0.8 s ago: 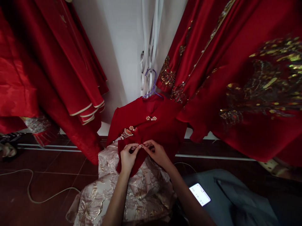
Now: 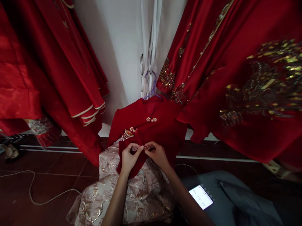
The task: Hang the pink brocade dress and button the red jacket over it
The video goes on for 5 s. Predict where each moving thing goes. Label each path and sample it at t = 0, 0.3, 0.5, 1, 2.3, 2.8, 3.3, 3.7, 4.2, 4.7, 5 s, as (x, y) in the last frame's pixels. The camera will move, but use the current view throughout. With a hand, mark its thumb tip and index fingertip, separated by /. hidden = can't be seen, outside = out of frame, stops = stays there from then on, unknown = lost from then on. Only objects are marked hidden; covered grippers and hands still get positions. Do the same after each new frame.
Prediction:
red jacket with floral buttons: (149, 130) (149, 130) (150, 130) (151, 131) (143, 111) (112, 152) (117, 152) stops
pink brocade dress: (132, 190) (132, 190) (132, 190) (132, 190) (132, 190) (143, 175) (145, 173) (145, 172) (146, 178) (144, 178) (144, 180)
left hand: (141, 148)/(140, 147) (134, 132)/(136, 131) (135, 132)/(136, 130) (151, 124)/(152, 121) (116, 113)/(117, 106) (107, 135)/(107, 132) (126, 109)/(127, 113) (121, 118)/(123, 122) (155, 127)/(154, 130) (159, 135)/(158, 136) (157, 134)/(157, 134)
right hand: (146, 150)/(145, 147) (149, 153)/(148, 151) (150, 154)/(149, 152) (155, 159)/(153, 157) (165, 109)/(171, 113) (181, 114)/(179, 116) (182, 111)/(179, 110) (203, 122)/(200, 121) (193, 123)/(188, 121) (210, 120)/(206, 117) (210, 118)/(206, 116)

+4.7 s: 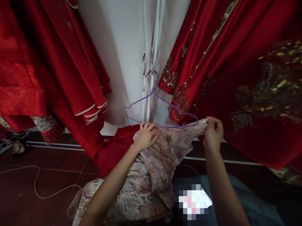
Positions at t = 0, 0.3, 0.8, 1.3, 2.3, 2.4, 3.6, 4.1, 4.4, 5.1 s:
red jacket with floral buttons: (115, 148) (115, 148) (115, 148) (115, 148) (115, 148) (115, 148) (115, 148) (115, 148) (114, 152) (125, 150)
left hand: (159, 135)/(158, 136) (158, 134)/(158, 134) (158, 133)/(158, 134) (159, 132)/(158, 134) (121, 121)/(120, 120) (120, 121)/(120, 121) (117, 118)/(117, 117) (123, 107)/(126, 106) (112, 141)/(115, 138) (143, 100)/(141, 102)
right hand: (212, 121)/(208, 118) (212, 119)/(207, 117) (212, 113)/(207, 111) (206, 109)/(201, 107) (184, 105)/(183, 106) (184, 105)/(183, 106) (185, 105)/(184, 106) (180, 108)/(179, 110) (181, 107)/(180, 110) (184, 111)/(183, 113)

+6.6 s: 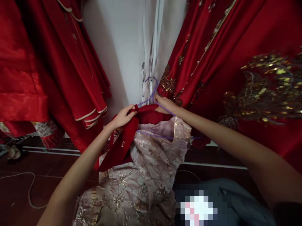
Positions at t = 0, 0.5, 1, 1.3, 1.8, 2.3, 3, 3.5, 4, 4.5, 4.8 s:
red jacket with floral buttons: (125, 135) (130, 132) (137, 130) (151, 126) (147, 123) (147, 127) (150, 127) (151, 126) (150, 127) (150, 128) (150, 130)
left hand: (136, 112)/(134, 114) (137, 113)/(136, 114) (138, 118)/(139, 116) (140, 118)/(140, 115) (131, 126)/(130, 122) (145, 131)/(146, 126) (148, 135)/(150, 133) (150, 134)/(150, 133) (149, 135)/(149, 133) (148, 133)/(149, 133) (150, 139)/(152, 132)
right hand: (154, 110)/(153, 104) (192, 111)/(188, 109) (180, 127)/(182, 127) (150, 121)/(153, 122) (157, 130)/(159, 127) (150, 131)/(153, 128) (152, 132)/(148, 128) (154, 132)/(151, 129) (152, 132)/(150, 128) (152, 132)/(151, 127) (155, 138)/(158, 127)

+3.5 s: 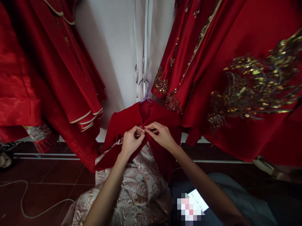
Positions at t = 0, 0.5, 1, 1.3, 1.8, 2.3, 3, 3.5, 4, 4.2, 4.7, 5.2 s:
red jacket with floral buttons: (144, 126) (143, 126) (143, 127) (144, 129) (144, 132) (144, 131) (144, 133) (146, 131) (145, 132) (145, 132) (145, 132) (143, 134)
left hand: (144, 133)/(145, 133) (143, 134)/(144, 132) (143, 132)/(144, 132) (145, 138)/(147, 131) (146, 154)/(145, 144) (132, 143)/(129, 139) (130, 136)/(129, 132) (130, 137)/(127, 132) (129, 136)/(128, 132) (129, 137)/(128, 133) (128, 138)/(125, 134) (130, 152)/(126, 147)
right hand: (148, 131)/(145, 129) (147, 131)/(145, 127) (147, 131)/(145, 126) (150, 137)/(152, 126) (165, 148)/(166, 146) (142, 145)/(141, 136) (133, 134)/(131, 130) (131, 136)/(133, 130) (131, 135)/(132, 129) (133, 134)/(132, 128) (132, 137)/(132, 132) (152, 154)/(151, 154)

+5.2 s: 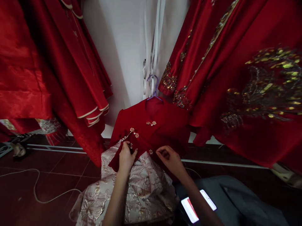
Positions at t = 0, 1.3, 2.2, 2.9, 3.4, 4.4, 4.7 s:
left hand: (136, 150)/(132, 145) (138, 149)/(136, 148) (139, 151)/(138, 147) (131, 148)/(127, 145) (139, 150)/(138, 148) (132, 132)/(134, 131) (134, 132)/(136, 131)
right hand: (159, 153)/(158, 153) (158, 147)/(161, 147) (142, 148)/(142, 147) (146, 151)/(150, 145) (145, 150)/(146, 146) (148, 148)/(146, 147) (148, 147)/(146, 147)

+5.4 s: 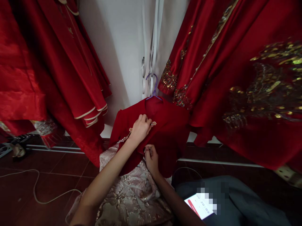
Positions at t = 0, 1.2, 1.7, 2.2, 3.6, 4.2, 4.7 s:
red jacket with floral buttons: (152, 134) (146, 113) (144, 115) (117, 151) (116, 145) stops
pink brocade dress: (134, 191) (134, 191) (134, 191) (146, 173) stops
left hand: (154, 126)/(152, 124) (119, 110)/(120, 107) (120, 115)/(123, 117) (115, 139)/(119, 134) (158, 138)/(157, 137) stops
right hand: (147, 149)/(146, 149) (169, 113)/(174, 118) (176, 112)/(182, 112) (189, 129)/(184, 123) (201, 135)/(208, 136) (196, 124)/(197, 123) (188, 115)/(186, 109)

